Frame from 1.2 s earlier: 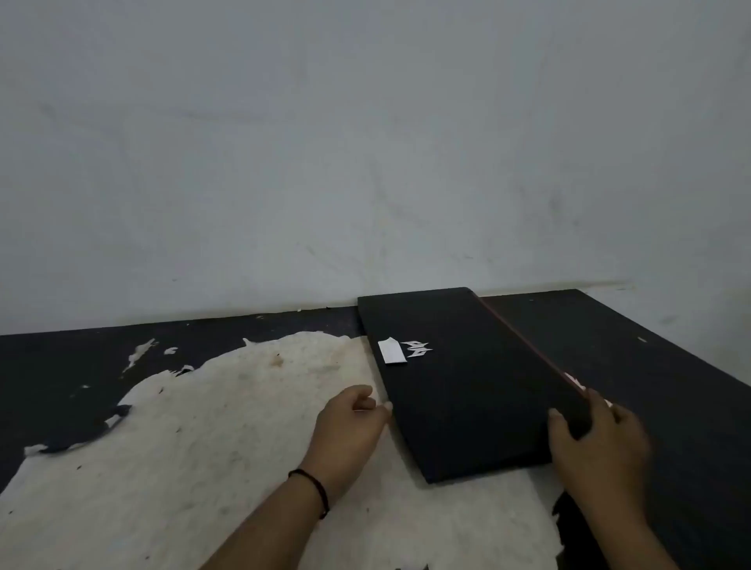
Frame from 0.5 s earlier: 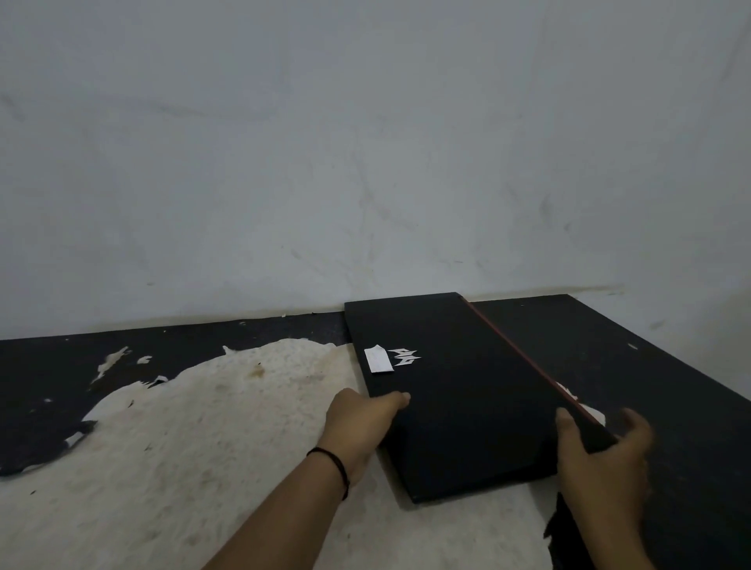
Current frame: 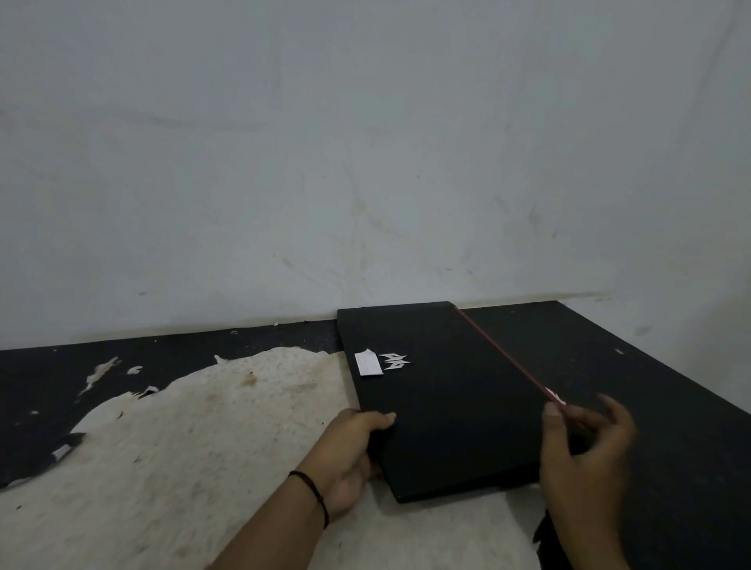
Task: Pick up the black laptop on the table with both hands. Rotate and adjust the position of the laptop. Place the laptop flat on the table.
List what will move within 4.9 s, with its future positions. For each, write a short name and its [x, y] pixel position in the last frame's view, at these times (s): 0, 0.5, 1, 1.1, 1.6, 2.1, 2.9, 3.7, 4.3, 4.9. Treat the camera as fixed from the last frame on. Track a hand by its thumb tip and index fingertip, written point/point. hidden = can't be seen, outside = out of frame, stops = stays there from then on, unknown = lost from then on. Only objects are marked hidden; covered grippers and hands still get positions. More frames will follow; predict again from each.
black laptop with white sticker: [442, 384] [460, 388] [474, 405] [470, 404] [444, 403] [400, 384] [402, 369] stops
left hand: [398, 422]/[406, 410] [422, 428]/[434, 411] [403, 402]/[423, 423] [378, 375]/[400, 395] [345, 388]/[345, 382] [304, 401]/[310, 401] [303, 419]/[303, 420] [337, 430]/[309, 435] [328, 403]/[290, 435] [313, 374]/[294, 415]
right hand: [543, 405]/[593, 389] [557, 414]/[552, 449] [491, 474]/[494, 456] [494, 479]/[501, 459] [530, 480]/[523, 448] [567, 437]/[525, 401] [538, 388]/[532, 378] [530, 364]/[539, 367] [526, 365]/[543, 362] [518, 353]/[533, 368]

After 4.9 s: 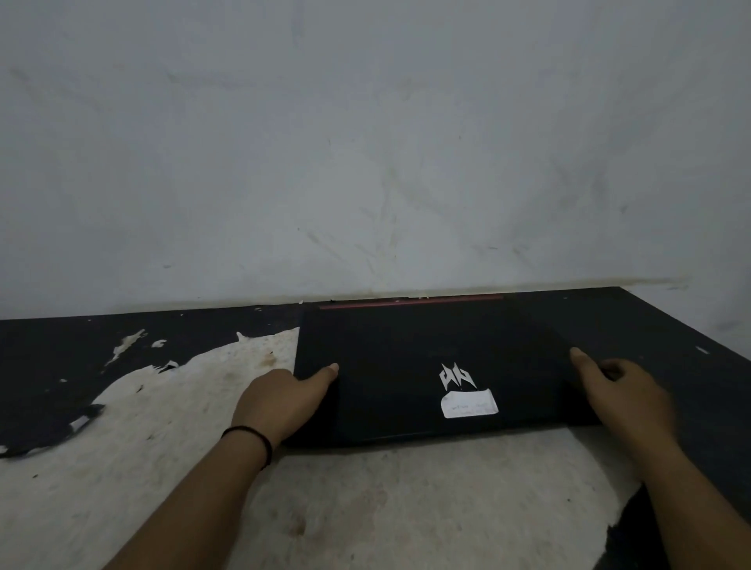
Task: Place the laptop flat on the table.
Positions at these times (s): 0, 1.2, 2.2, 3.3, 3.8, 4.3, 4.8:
black laptop with white sticker: [435, 358] [350, 383] [205, 557] outside outside outside outside
left hand: [333, 358]/[311, 402] [192, 415]/[200, 420] outside outside outside outside outside
right hand: [576, 347]/[591, 365] [543, 385]/[534, 388] outside/[490, 551] outside outside outside outside

